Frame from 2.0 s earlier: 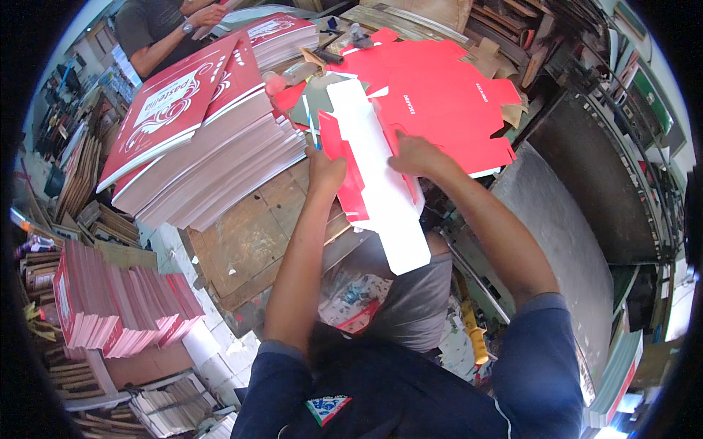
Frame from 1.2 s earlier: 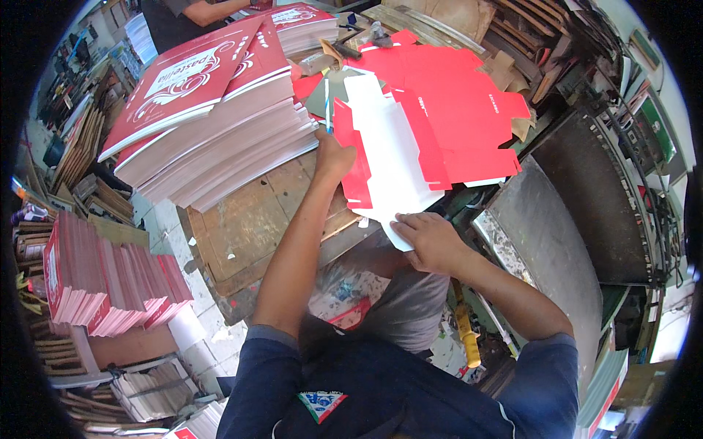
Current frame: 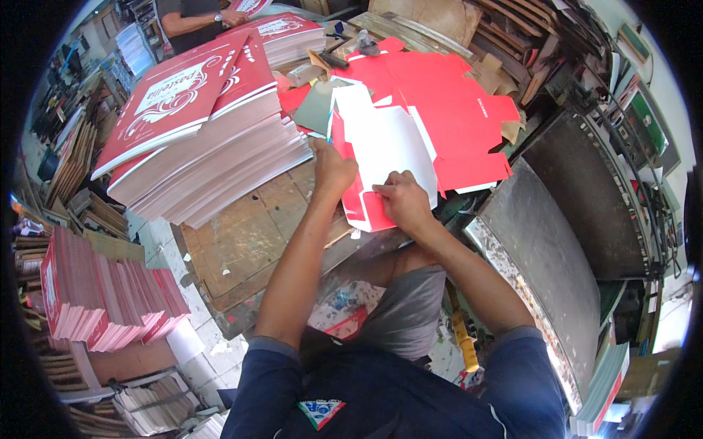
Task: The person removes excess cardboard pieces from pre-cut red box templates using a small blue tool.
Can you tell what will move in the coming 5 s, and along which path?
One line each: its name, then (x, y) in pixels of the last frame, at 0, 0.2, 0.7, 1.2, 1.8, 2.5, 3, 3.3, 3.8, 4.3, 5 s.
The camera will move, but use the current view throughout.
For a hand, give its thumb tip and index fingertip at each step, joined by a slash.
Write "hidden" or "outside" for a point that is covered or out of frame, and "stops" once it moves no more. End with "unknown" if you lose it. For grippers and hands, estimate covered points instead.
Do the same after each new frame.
red and white cardboard box template: (382, 156) (384, 156) (386, 161) (378, 160) (382, 164) (373, 162) (370, 163) (375, 164) (372, 166) (375, 164) (369, 163)
small blue pen-like tool: (331, 123) (334, 123) (336, 123) (328, 119) (382, 192) (388, 204) (401, 227) (394, 232) (355, 217) (357, 204) (362, 227)
left hand: (348, 159)/(322, 144) (350, 159)/(327, 145) (346, 160)/(323, 142) (349, 159)/(324, 146) (368, 223)/(355, 197) (370, 219)/(359, 198) (378, 239)/(369, 216) (371, 242)/(364, 220) (360, 235)/(351, 215) (345, 220)/(338, 202) (350, 233)/(339, 212)
right hand: (386, 195)/(376, 187) (382, 205)/(379, 186) (436, 157)/(441, 135) (399, 194)/(413, 178) (413, 176)/(412, 165) (405, 193)/(402, 173) (403, 228)/(396, 188) (414, 234)/(405, 185) (408, 241)/(411, 186) (386, 248)/(380, 183) (385, 236)/(374, 200)

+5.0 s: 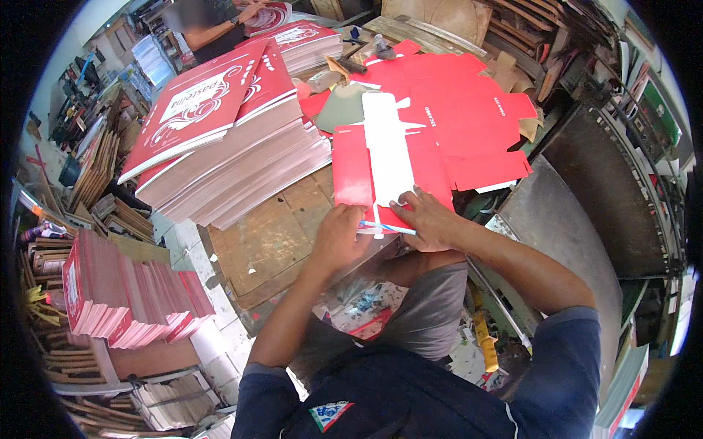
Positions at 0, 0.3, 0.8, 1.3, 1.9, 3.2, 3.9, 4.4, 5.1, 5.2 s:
red and white cardboard box template: (390, 165) (392, 159) (388, 156) (390, 154) (387, 150) (403, 133) (398, 131) (439, 101) (426, 92) (420, 90)
small blue pen-like tool: (384, 227) (371, 180) (347, 153) (349, 158) (347, 147) (338, 137) (341, 143) (351, 143) (321, 192) (292, 203)
left hand: (373, 234)/(363, 213) (370, 214)/(356, 199) (368, 195)/(341, 169) (362, 194)/(333, 168) (360, 187)/(334, 166) (356, 158)/(340, 148) (358, 157)/(345, 150) (359, 155)/(348, 152) (331, 194)/(327, 208) (303, 215)/(305, 228)
right hand: (407, 236)/(396, 200) (410, 214)/(402, 199) (406, 188)/(410, 178) (410, 190)/(424, 156) (416, 171)/(440, 143) (455, 135)/(459, 132) (441, 130)/(446, 128) (470, 117)/(464, 125) (477, 105)/(492, 105) (473, 105)/(485, 103)

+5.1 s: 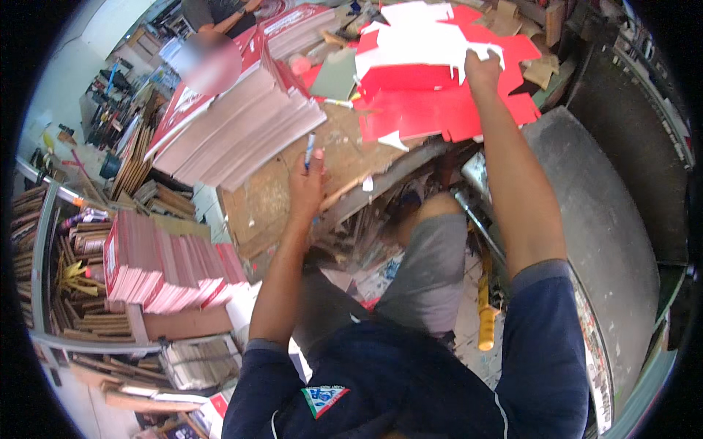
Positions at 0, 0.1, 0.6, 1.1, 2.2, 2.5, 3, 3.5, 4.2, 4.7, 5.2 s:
red and white cardboard box template: (423, 49) (414, 47) (421, 48) (426, 46) (430, 54) (430, 54) (430, 54) (430, 54) (430, 54) (430, 54) outside
small blue pen-like tool: (309, 151) (278, 162) (214, 168) (317, 89) (385, 112) (400, 113) (415, 97) (421, 111) (437, 121) (431, 118) (428, 118)
left hand: (316, 152)/(318, 167) (286, 172)/(295, 185) (194, 192)/(203, 208) (325, 96)/(322, 96) (372, 118)/(368, 119) (372, 127)/(376, 125) (381, 123)/(379, 111) (383, 140)/(383, 123) (367, 117)/(361, 101) (372, 62)/(352, 51) outside
right hand: (471, 51)/(493, 52) (464, 51)/(483, 50) (453, 50)/(464, 47) (457, 54)/(462, 54) (402, 115)/(407, 113) (407, 118)/(408, 116) (394, 110)/(400, 110) (397, 117)/(396, 122) (417, 123)/(423, 137) (414, 119)/(424, 136) (410, 121)/(417, 137)

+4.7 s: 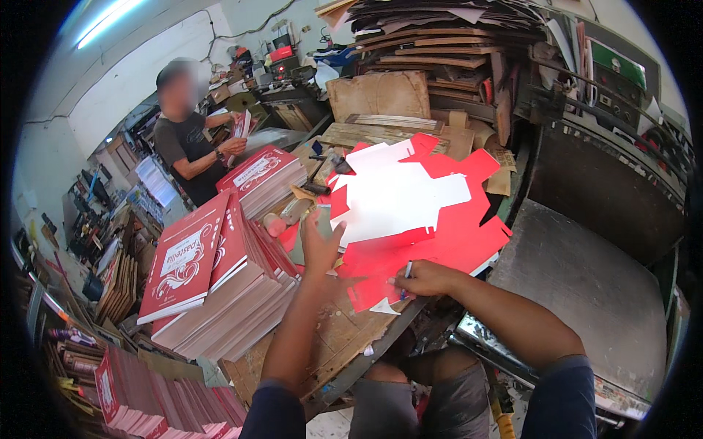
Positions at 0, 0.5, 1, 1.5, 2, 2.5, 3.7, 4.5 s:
red and white cardboard box template: (393, 195) (380, 124) (404, 183) (408, 182) (420, 186) (419, 208) (388, 214) (388, 214)
small blue pen-like tool: (406, 273) (403, 273) (396, 276) (406, 250) (398, 252) (402, 259) (418, 257) (401, 265)
left hand: (340, 225)/(320, 214) (320, 124)/(321, 127) (379, 254)/(400, 227) (384, 244)/(375, 208) (365, 203)/(355, 180) (358, 233)/(363, 216) (396, 278)/(391, 260) (394, 274)/(385, 254)
right hand: (391, 280)/(403, 291) (388, 282)/(396, 292) (382, 286)/(394, 294) (390, 249)/(393, 247) (392, 256)/(401, 258) (392, 263)/(401, 268) (408, 273)/(406, 271) (401, 282)/(410, 281)

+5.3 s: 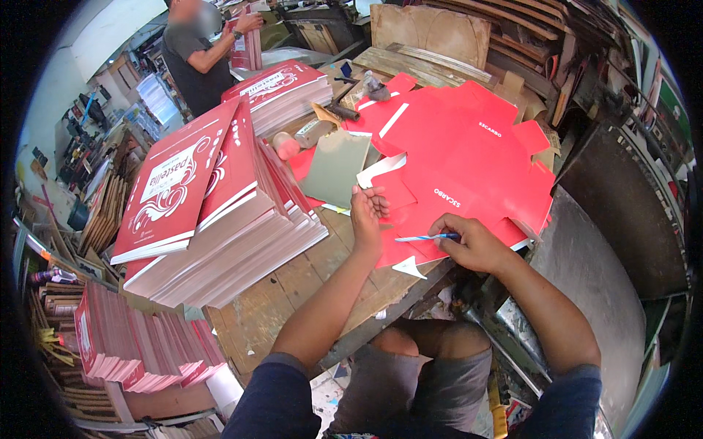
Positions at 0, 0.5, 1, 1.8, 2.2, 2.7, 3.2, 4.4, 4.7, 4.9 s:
small blue pen-like tool: (431, 237) (430, 230) (429, 228) (439, 226) (430, 212) (428, 215) (422, 226) (414, 231) stops
left hand: (352, 189)/(381, 191) (358, 187)/(386, 194) (365, 189)/(392, 196) (369, 191)/(393, 198) (417, 209)/(414, 198) (417, 213)/(417, 196) (415, 212)/(420, 201) (404, 204)/(410, 203) stops
right hand: (444, 243)/(436, 231) (438, 237)/(431, 228) (438, 231)/(433, 227) (440, 228)/(437, 228) (444, 225)/(434, 210) (436, 235)/(427, 216) (431, 257)/(423, 233) (425, 263)/(433, 253) (423, 268)/(436, 257) (421, 270)/(441, 259)

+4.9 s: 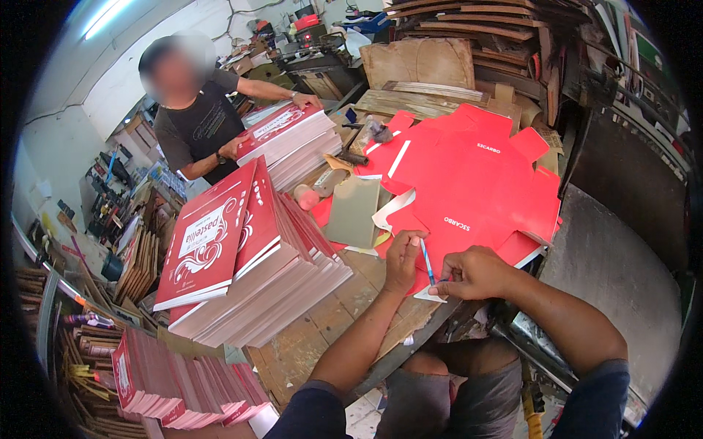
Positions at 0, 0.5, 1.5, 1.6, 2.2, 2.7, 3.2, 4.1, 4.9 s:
right hand: (437, 294)/(456, 282) (437, 288)/(454, 274) (439, 295)/(460, 284) (439, 293)/(461, 283) (441, 293)/(444, 272) (441, 295)/(449, 277) (440, 293)/(462, 278) (444, 294)/(447, 272) (442, 291)/(466, 280)

